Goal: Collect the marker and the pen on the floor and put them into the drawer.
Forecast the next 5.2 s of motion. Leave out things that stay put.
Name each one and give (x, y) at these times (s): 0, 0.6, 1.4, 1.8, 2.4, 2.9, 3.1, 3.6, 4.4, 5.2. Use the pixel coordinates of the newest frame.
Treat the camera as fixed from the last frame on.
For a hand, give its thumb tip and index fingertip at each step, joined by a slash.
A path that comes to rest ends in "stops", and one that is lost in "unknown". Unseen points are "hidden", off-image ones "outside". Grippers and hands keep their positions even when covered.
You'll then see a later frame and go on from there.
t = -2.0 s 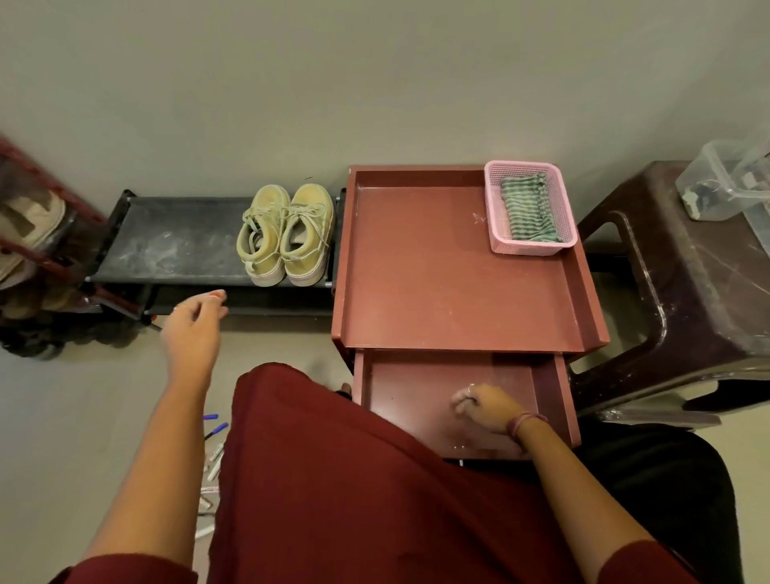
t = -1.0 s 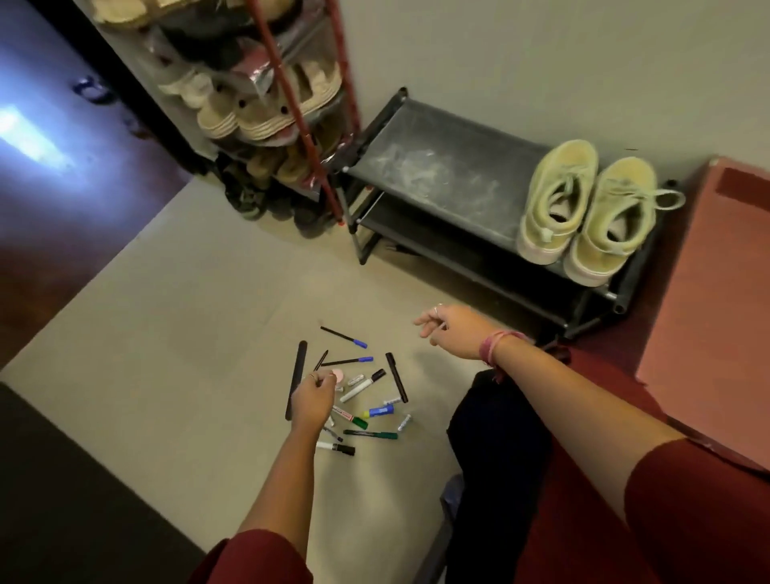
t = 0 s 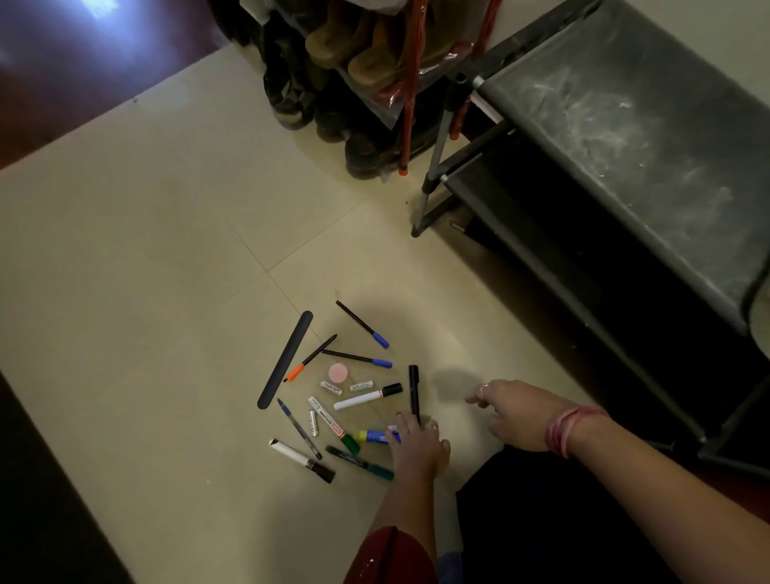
black marker: (414, 393) (415, 390) (492, 357) (478, 367) (473, 367) (487, 370) (487, 374) (500, 350) (489, 344) (467, 357)
white marker with black cap and red band: (368, 396) (368, 396) (368, 396) (368, 396) (381, 390) (451, 367) (478, 393) (502, 380) (493, 379) (486, 389)
white marker with green cap: (333, 425) (333, 425) (333, 425) (333, 425) (333, 425) (333, 425) (333, 425) (333, 425) (325, 414) (456, 382)
slim dark green marker: (360, 462) (360, 462) (360, 462) (360, 462) (360, 462) (360, 462) (360, 462) (358, 460) (339, 465) (339, 465)
left hand: (441, 438)/(428, 421) (434, 421)/(428, 428) (389, 404)/(382, 391) (369, 438)/(363, 426) (388, 419)/(380, 412) (454, 415)/(446, 402) (449, 426)/(449, 417) (385, 460)/(391, 463) (348, 424)/(343, 420) (466, 427)/(466, 411)
right hand: (493, 407)/(463, 389) (476, 389)/(450, 370) (479, 344)/(473, 346) (462, 359)/(457, 357) (458, 361)/(452, 356) (450, 341)/(450, 356) (450, 348)/(463, 365) (459, 347)/(472, 349) (452, 352)/(460, 350) (424, 351)/(434, 360)

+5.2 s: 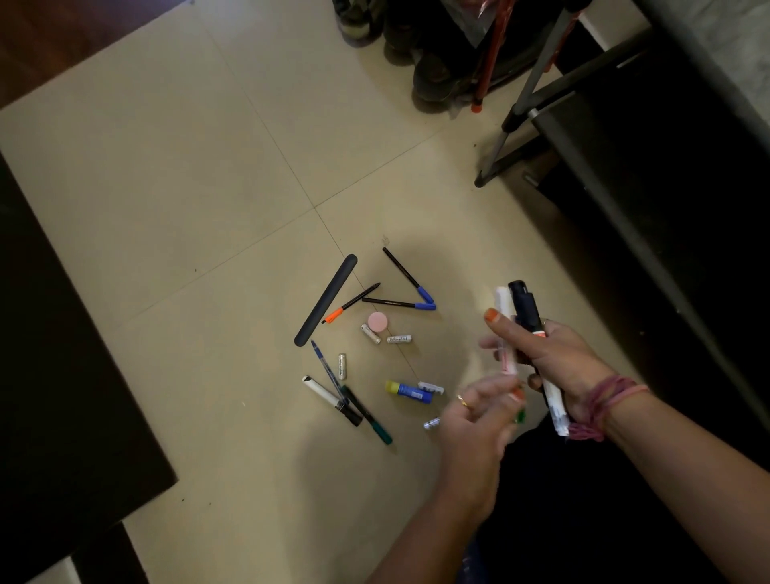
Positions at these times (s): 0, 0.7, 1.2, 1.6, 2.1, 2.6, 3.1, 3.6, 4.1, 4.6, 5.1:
black marker: (527, 328) (529, 312) (528, 334) (533, 326) (536, 313) (554, 308) (750, 383) hidden hidden hidden hidden
white marker with black cap and red band: (545, 366) (554, 351) (530, 361) (538, 362) (540, 348) (565, 344) outside hidden hidden hidden hidden
white marker with green cap: (510, 353) (529, 353) (542, 366) (546, 368) (548, 353) (585, 349) hidden hidden hidden hidden hidden
slim dark green marker: (366, 414) (365, 412) (434, 343) (509, 328) (509, 315) (526, 310) (682, 377) hidden hidden hidden hidden
white marker with black cap: (332, 400) (332, 400) (332, 400) (332, 400) (329, 398) (325, 412) (425, 395) hidden hidden hidden outside
left hand: (517, 402)/(520, 386) (410, 425)/(394, 432) (467, 393)/(469, 380) (416, 377)/(411, 362) (379, 400)/(364, 408) (359, 426)/(366, 427) (486, 428)/(462, 403) unknown
right hand: (484, 313)/(490, 325) (491, 313)/(499, 314) (481, 323)/(493, 327) (484, 320)/(489, 327) (487, 305)/(490, 315) (496, 299)/(501, 309) (624, 332)/(606, 343) unknown

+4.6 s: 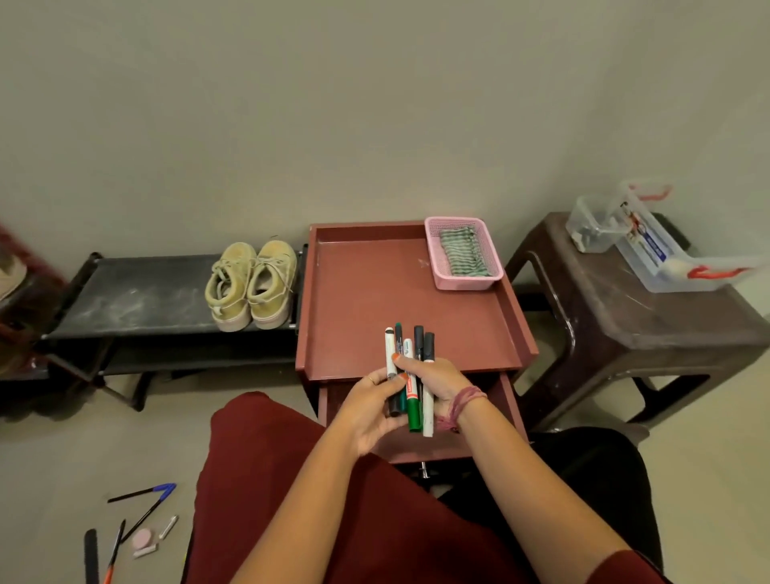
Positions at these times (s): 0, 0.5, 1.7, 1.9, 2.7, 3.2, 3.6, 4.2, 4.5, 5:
black marker: (420, 361) (454, 405) (473, 399) (472, 401) (467, 416) (452, 412) stops
white marker with black cap and red band: (428, 384) (463, 421) (478, 399) (479, 401) (480, 406) (480, 393) (479, 371) stops
white marker with green cap: (411, 385) (447, 414) (465, 388) (466, 393) (425, 398) stops
slim dark green marker: (401, 365) (437, 406) (429, 393) (428, 401) (412, 407) (410, 403) (437, 399) (475, 406) (479, 404) (473, 406)
white marker with black cap: (392, 370) (431, 407) (422, 395) (420, 405) (404, 409) (404, 405) (430, 397) (472, 408) stops
left hand: (406, 381)/(411, 373) (443, 430)/(443, 419) (432, 422)/(431, 420) (430, 431)/(431, 428) (414, 435)/(415, 434) (412, 434)/(413, 430) (437, 432)/(440, 433) (414, 436)/(417, 434) stops
right hand: (391, 362)/(391, 370) (436, 421)/(430, 421) (457, 409)/(463, 413) (457, 412)/(463, 418) (464, 427)/(478, 427) (486, 420)/(484, 408) (420, 412)/(424, 418) (474, 421)/(481, 424) (473, 423)/(481, 426) (472, 421)/(474, 423)

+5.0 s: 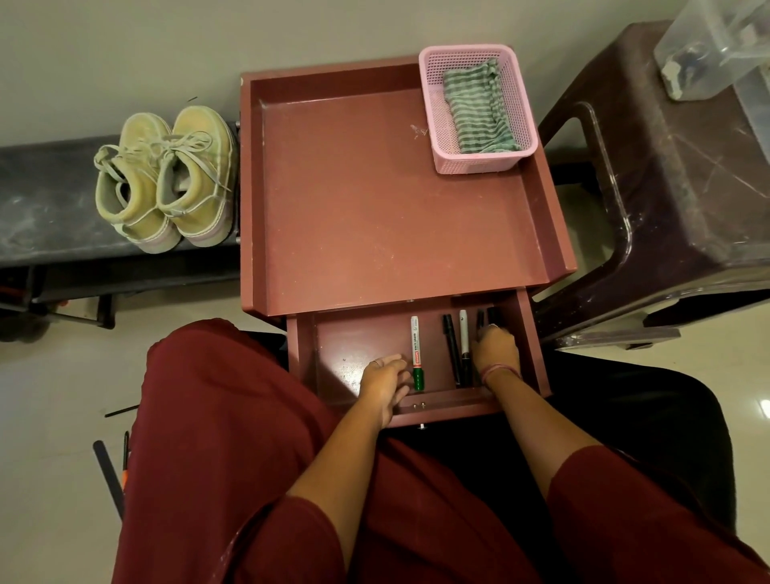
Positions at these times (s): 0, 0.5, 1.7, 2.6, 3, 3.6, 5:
black marker: (452, 349) (452, 349) (472, 338) hidden hidden hidden hidden
white marker with green cap: (416, 353) (417, 341) (463, 342) hidden hidden hidden hidden
left hand: (403, 367)/(406, 360) (365, 356)/(365, 347) (378, 359)/(380, 351) (232, 341)/(239, 324) outside (84, 514)/(89, 506) (180, 501)/(177, 502)
right hand: (479, 342)/(480, 343) (426, 374)/(415, 359) (442, 382)/(459, 356) (310, 349)/(337, 373) (16, 390)/(46, 357) (81, 423)/(71, 414) (116, 451)/(115, 447)

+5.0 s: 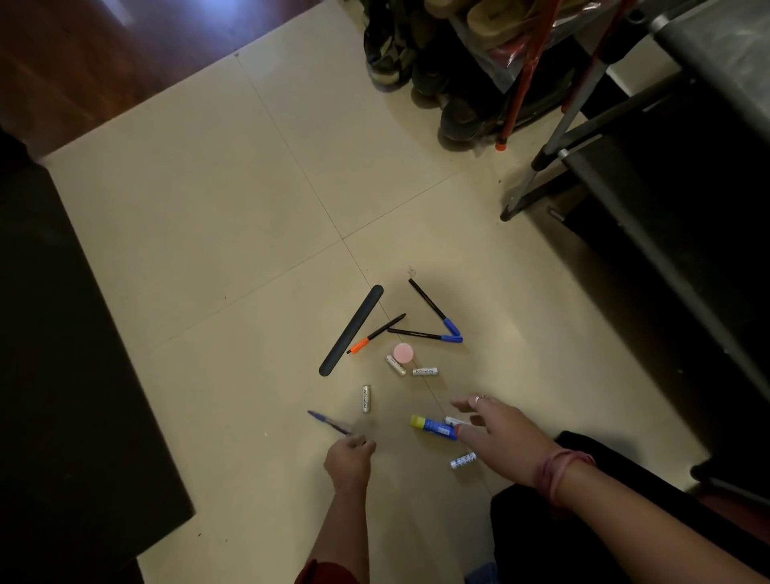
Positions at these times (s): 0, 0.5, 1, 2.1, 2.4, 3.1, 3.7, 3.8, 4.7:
translucent blue pen: (333, 424) (421, 357) (524, 322) (564, 311) (573, 313) (537, 321) (580, 301) (602, 293) (580, 306)
black pen with blue cap: (426, 335) (426, 335) (426, 335) (522, 308) (572, 336) (543, 345) (589, 332) (607, 324) (583, 331)
black pen with orange cap: (377, 334) (377, 334) (377, 334) (377, 334) (377, 334) (379, 335) (583, 321) (604, 313) (581, 325)
black pen with blue cap: (434, 307) (434, 307) (434, 307) (434, 307) (434, 307) (434, 307) (434, 307) (434, 307) (457, 329)
left hand: (375, 447)/(376, 450) (433, 419)/(432, 412) (430, 359)/(425, 337) (527, 327)/(524, 311) (453, 335)/(450, 326) (379, 360)/(378, 357) (521, 347)/(532, 345) (485, 328)/(491, 322) (448, 351)/(454, 351)
right hand: (457, 418)/(445, 391) (451, 364)/(449, 370) (534, 349)/(511, 348) (526, 295)/(519, 308) (554, 295)/(536, 307) (518, 305)/(501, 313) (559, 281)/(543, 297) (581, 276)/(559, 290) (560, 289)/(538, 297)

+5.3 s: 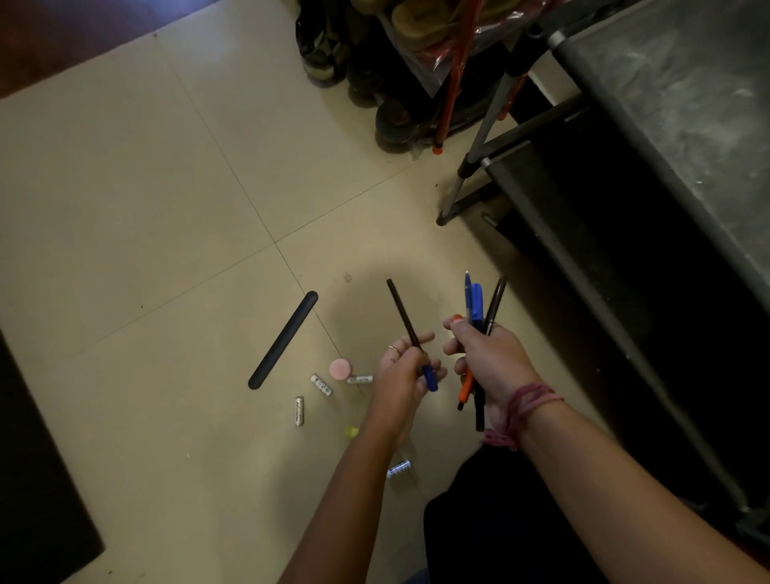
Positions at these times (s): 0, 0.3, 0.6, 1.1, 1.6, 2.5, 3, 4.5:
translucent blue pen: (470, 331) (463, 344) (566, 398) hidden hidden outside outside outside
black pen with blue cap: (479, 358) (477, 367) (589, 438) hidden hidden outside outside outside
black pen with orange cap: (481, 343) (471, 357) (613, 445) hidden hidden hidden outside outside
black pen with blue cap: (411, 335) (452, 350) (601, 439) hidden hidden hidden outside outside
left hand: (426, 358)/(438, 341) (467, 362)/(474, 341) (598, 425)/(600, 443) unknown
right hand: (453, 316)/(444, 328) (447, 324)/(438, 336) (597, 390)/(574, 404) unknown

